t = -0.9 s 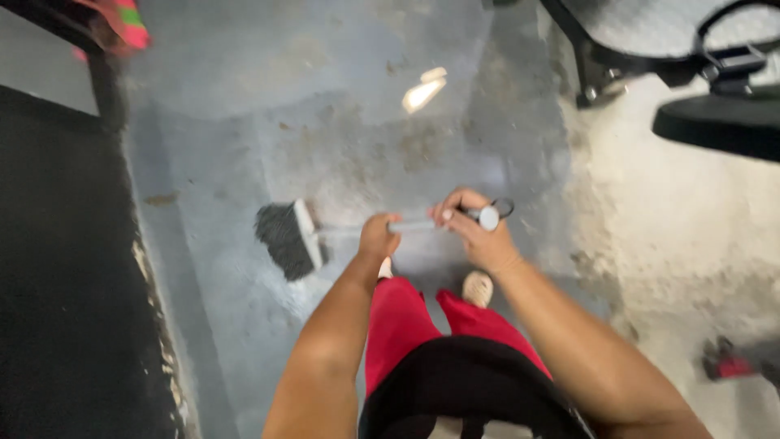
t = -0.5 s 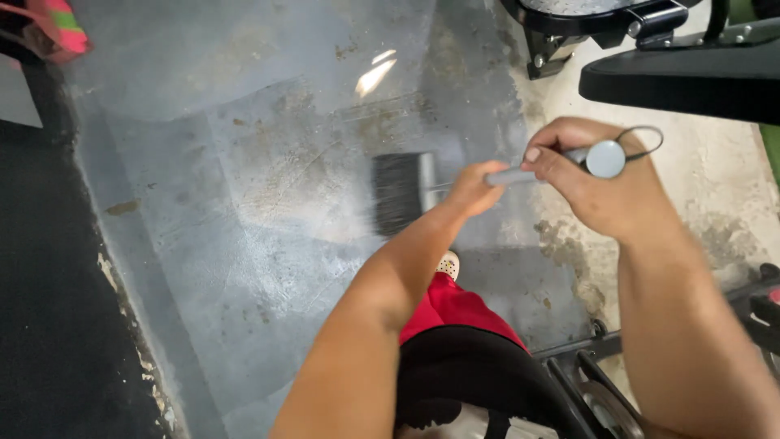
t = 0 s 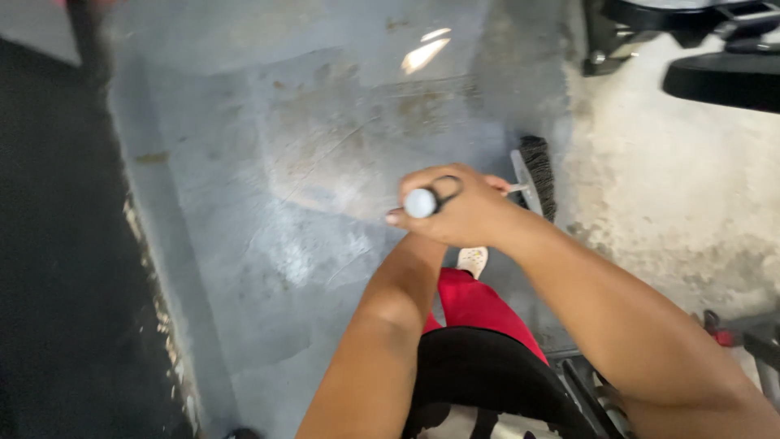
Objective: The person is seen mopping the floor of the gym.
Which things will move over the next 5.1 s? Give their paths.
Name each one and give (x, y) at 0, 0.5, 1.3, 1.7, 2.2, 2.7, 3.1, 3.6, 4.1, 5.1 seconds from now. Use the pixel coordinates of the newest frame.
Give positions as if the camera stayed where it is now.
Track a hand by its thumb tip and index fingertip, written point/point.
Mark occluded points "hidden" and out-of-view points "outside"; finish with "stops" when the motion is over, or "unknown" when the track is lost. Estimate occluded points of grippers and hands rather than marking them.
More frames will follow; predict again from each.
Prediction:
grey-handled mop with dark head: (512, 188) (224, 258) (390, 165) (581, 61) outside outside outside outside outside outside
left hand: (427, 207)/(423, 202) (267, 237)/(272, 236) (438, 165)/(444, 150) (607, 90)/(616, 70) (589, 5)/(598, 8) outside (323, 30)/(323, 16) outside outside outside
right hand: (391, 220)/(409, 210) (151, 327)/(175, 303) (517, 107)/(509, 122) outside/(731, 1) outside outside outside outside outside outside

